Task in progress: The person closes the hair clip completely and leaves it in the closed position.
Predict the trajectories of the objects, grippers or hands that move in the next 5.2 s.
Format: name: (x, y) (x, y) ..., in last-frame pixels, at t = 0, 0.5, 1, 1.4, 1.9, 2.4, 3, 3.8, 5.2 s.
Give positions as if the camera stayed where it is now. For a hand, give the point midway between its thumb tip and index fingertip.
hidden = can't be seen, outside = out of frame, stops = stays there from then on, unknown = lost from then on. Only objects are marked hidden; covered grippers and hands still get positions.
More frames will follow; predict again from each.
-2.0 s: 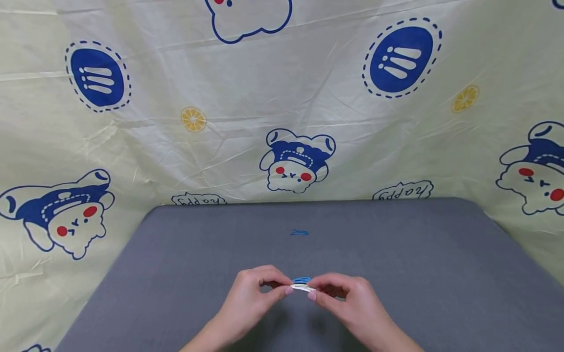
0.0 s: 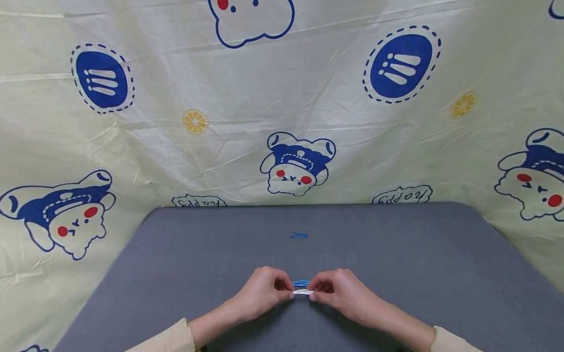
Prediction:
left hand: (303, 292) (303, 293) (303, 296) (304, 296) (304, 297) (303, 297) (302, 294) (291, 250) (296, 234)
right hand: (317, 293) (317, 294) (317, 295) (317, 295) (319, 296) (318, 296) (318, 294) (319, 263) (316, 233)

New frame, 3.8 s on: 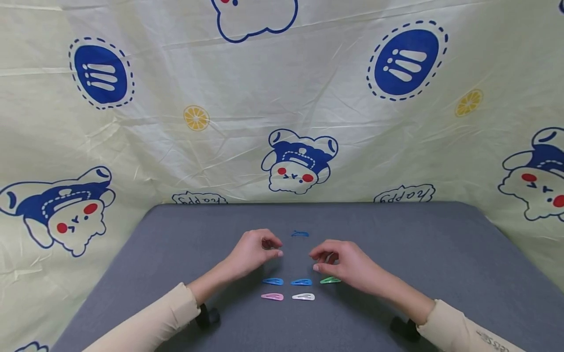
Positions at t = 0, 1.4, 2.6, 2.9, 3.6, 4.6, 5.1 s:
blue snap hair clip: (300, 234) (301, 233) (301, 235) (301, 234) (303, 237) (311, 259) (315, 273)
left hand: (292, 249) (297, 232) (296, 235) (295, 234) (297, 239) (305, 259) (306, 275)
right hand: (320, 262) (317, 232) (316, 233) (317, 233) (319, 237) (328, 259) (332, 273)

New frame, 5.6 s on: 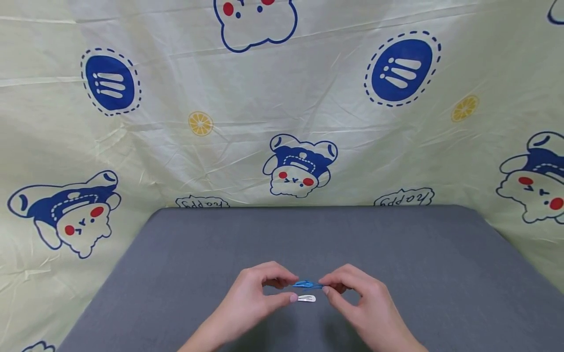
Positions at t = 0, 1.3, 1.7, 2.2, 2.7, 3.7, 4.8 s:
blue snap hair clip: (313, 286) (306, 288) (306, 289) (306, 290) (307, 296) (309, 292) (324, 293)
left hand: (310, 287) (312, 288) (311, 290) (310, 291) (311, 298) (311, 290) (325, 292)
right hand: (330, 285) (321, 292) (323, 289) (322, 290) (323, 293) (322, 290) (338, 294)

